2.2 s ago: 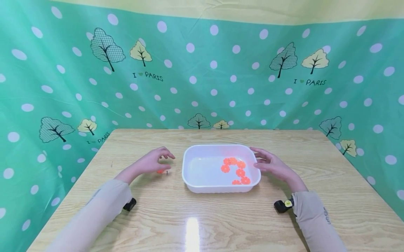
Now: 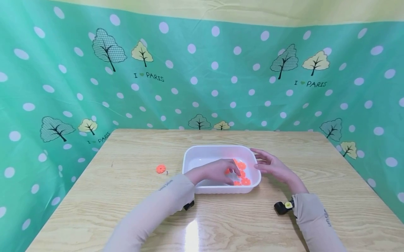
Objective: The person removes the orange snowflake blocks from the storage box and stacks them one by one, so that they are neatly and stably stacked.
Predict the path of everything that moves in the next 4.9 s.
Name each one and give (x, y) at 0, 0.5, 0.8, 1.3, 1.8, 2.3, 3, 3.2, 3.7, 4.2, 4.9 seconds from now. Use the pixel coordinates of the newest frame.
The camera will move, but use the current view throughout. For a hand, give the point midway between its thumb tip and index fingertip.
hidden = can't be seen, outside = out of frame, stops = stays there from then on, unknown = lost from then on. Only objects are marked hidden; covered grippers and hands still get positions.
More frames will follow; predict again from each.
orange snowflake block: (237, 183) (237, 183) (237, 183) (234, 183) (234, 183) (233, 180) (231, 173) (227, 169) (212, 156) (194, 152) (170, 160)
left hand: (235, 182) (235, 184) (235, 184) (233, 185) (233, 184) (234, 184) (232, 176) (228, 172) (212, 159) (193, 155) (170, 162)

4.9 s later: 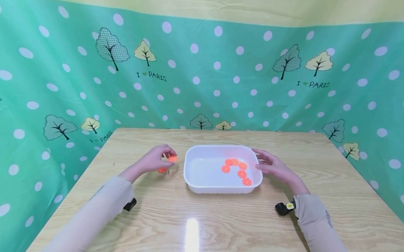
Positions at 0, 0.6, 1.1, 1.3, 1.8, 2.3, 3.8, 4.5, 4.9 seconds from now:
orange snowflake block: (172, 159) (163, 166) stops
left hand: (172, 161) (161, 168) (162, 169) (162, 170) (165, 162) (176, 149) (238, 169) (241, 183) (241, 186)

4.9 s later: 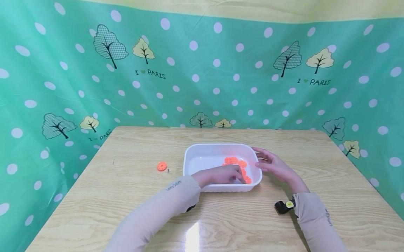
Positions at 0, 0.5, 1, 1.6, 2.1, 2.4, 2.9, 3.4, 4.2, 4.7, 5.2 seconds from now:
orange snowflake block: (247, 180) (247, 180) (247, 180) (243, 180) (243, 178) (244, 174) (242, 172) (231, 166) (211, 154) (191, 151) (175, 153)
left hand: (240, 184) (238, 183) (245, 182) (242, 182) (242, 180) (244, 178) (242, 177) (232, 170) (212, 158) (193, 153) (176, 156)

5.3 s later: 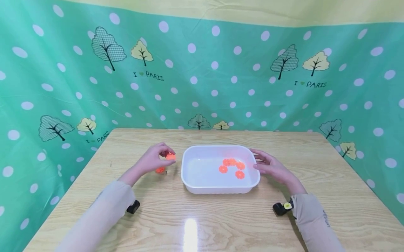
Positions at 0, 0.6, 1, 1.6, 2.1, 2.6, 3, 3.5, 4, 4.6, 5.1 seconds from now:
orange snowflake block: (170, 157) (160, 163) (161, 166) stops
left hand: (172, 159) (160, 166) (159, 169) (160, 167) (171, 157) (192, 157) (211, 161) (224, 167) (227, 172) (225, 174) (225, 176)

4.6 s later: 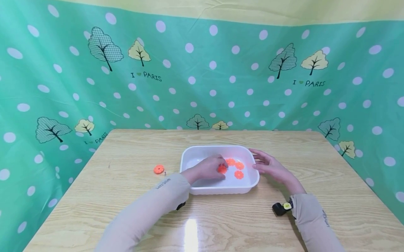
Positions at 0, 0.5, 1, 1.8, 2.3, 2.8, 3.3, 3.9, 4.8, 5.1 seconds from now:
orange snowflake block: (222, 169) (223, 171) (221, 172) (222, 167) (214, 160) (198, 155) (178, 157) (161, 163) (159, 167) (158, 168)
left hand: (224, 174) (224, 176) (223, 177) (224, 170) (215, 163) (199, 158) (179, 159) (162, 165) (158, 170) (160, 167)

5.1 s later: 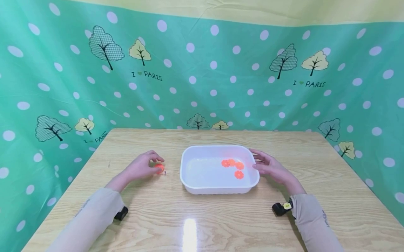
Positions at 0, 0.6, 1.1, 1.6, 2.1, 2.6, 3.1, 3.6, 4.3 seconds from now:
left hand: (160, 167) (176, 157) (199, 157) (217, 164) (231, 168) (236, 177) (242, 174) (241, 175) (239, 180)

